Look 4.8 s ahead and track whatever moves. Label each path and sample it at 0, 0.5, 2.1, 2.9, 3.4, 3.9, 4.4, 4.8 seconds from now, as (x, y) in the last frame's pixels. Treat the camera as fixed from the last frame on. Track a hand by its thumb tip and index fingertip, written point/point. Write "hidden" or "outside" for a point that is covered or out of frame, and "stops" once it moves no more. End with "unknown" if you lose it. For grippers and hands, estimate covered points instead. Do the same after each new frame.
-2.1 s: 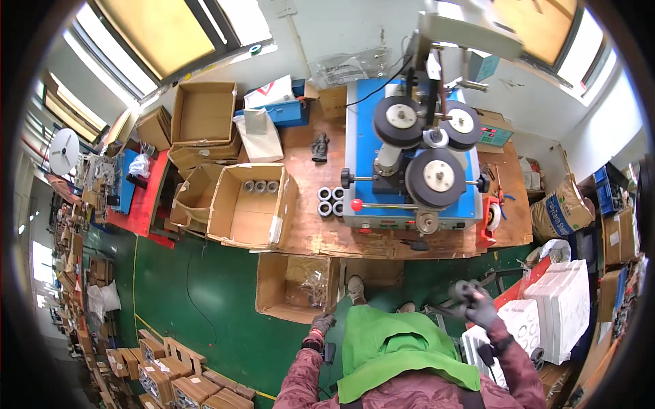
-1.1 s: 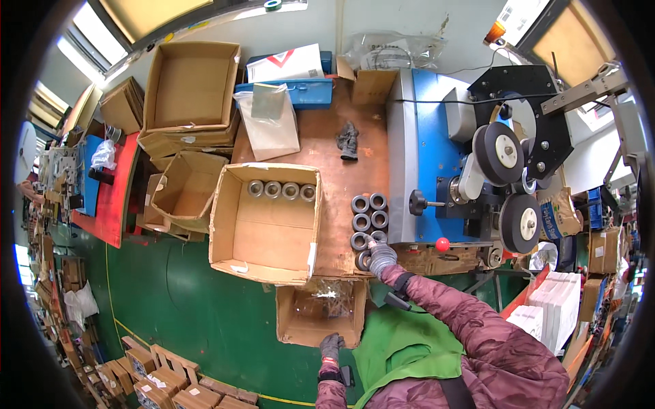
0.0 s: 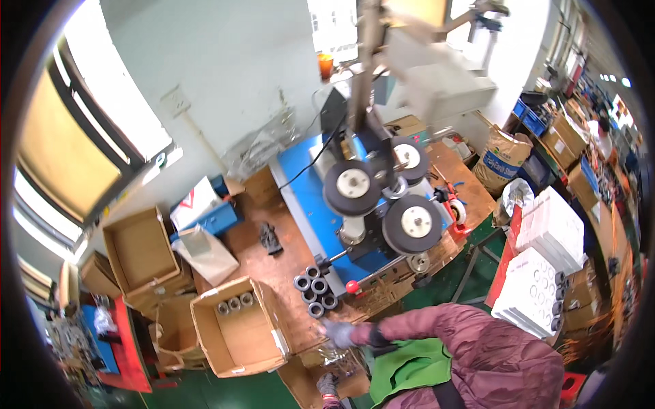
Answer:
dark ring core: hidden (566, 301) (557, 308) (553, 278) (551, 274) (537, 264) (536, 272) (530, 268)
left hand: (329, 372)/(332, 373) (355, 324)/(353, 324) (380, 316)/(377, 318) (358, 369)/(355, 365) (350, 330)/(346, 328) (345, 288)/(354, 283) (344, 295)/(354, 290) (346, 297)/(355, 290)
right hand: (325, 344)/(321, 331) (521, 275)/(521, 271) (540, 319)/(546, 318) (533, 287)/(538, 286) (546, 272)/(551, 264) (524, 274)/(524, 266) (524, 281)/(524, 274) (517, 277)/(516, 270)

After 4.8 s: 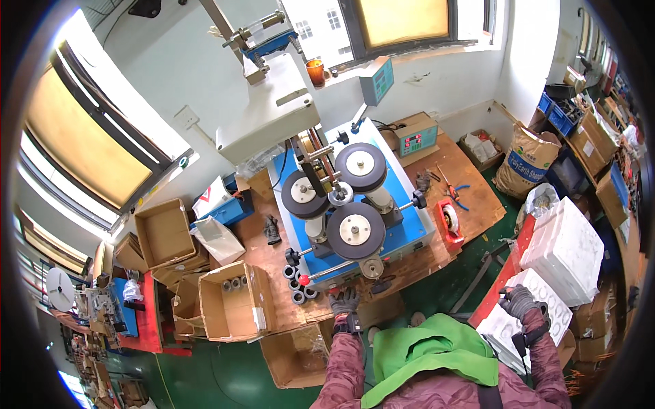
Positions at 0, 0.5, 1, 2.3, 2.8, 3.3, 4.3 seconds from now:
dark ring core: (508, 297) hidden hidden hidden hidden hidden (530, 290)
tape-wrapped ring core: (341, 193) (341, 193) (333, 197) (341, 202) (400, 276) hidden hidden
swing roller with red-knobbed lever: (355, 230) (355, 230) (351, 235) (322, 276) stops
left hand: (327, 293)/(340, 288) (288, 299)/(291, 292) (318, 282)/(309, 280) (341, 202)/(344, 198) (405, 276)/(403, 270) (327, 323)/(327, 320) (328, 328)/(329, 331)
right hand: (500, 302)/(503, 293) (453, 268)/(452, 260) (344, 197)/(345, 206) (338, 200)/(340, 194) (388, 254)/(393, 253) (456, 288)/(454, 293) (519, 298)/(533, 283)

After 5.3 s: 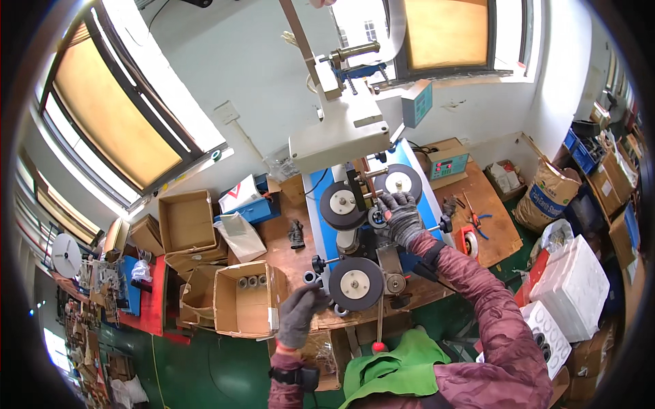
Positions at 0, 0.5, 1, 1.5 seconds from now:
swing roller with red-knobbed lever: (355, 284) (355, 284) (355, 284) (372, 259)
left hand: (311, 294)/(317, 286) (381, 226)/(387, 220) (329, 276)/(334, 270) (335, 293)/(343, 303)
right hand: (380, 228)/(380, 199) (389, 214)/(380, 201) (398, 217)/(384, 201) (397, 220)/(382, 205)

